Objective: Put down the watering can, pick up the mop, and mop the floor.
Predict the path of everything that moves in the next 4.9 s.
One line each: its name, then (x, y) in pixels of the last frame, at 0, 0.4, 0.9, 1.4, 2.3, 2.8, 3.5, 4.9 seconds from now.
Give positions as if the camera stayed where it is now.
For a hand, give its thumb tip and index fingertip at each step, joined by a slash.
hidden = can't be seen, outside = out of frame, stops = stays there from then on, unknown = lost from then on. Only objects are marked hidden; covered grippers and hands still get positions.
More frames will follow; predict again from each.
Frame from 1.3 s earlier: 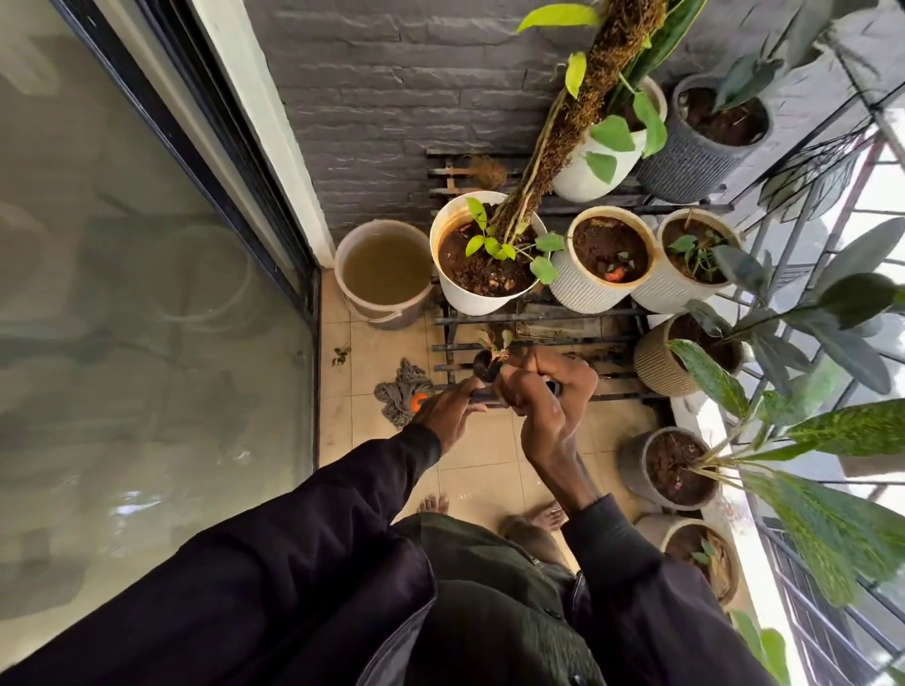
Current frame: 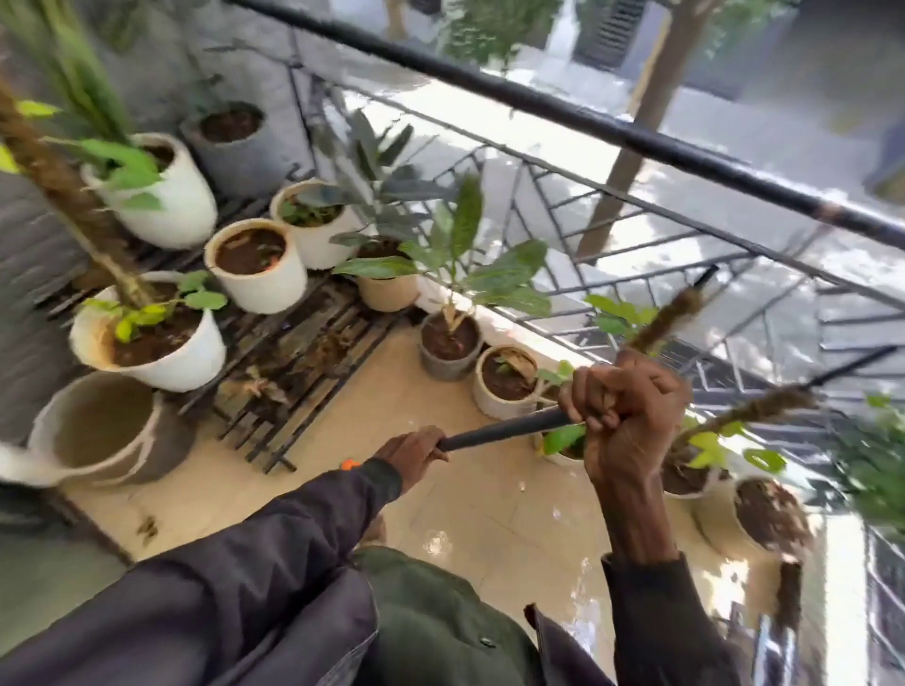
string mop with dark handle and orange fittings: (474, 438) (677, 541) outside outside hidden hidden outside outside
left hand: (446, 450)/(442, 447) (605, 521)/(606, 519) outside outside outside outside outside unknown
right hand: (590, 372)/(623, 408) outside outside unknown

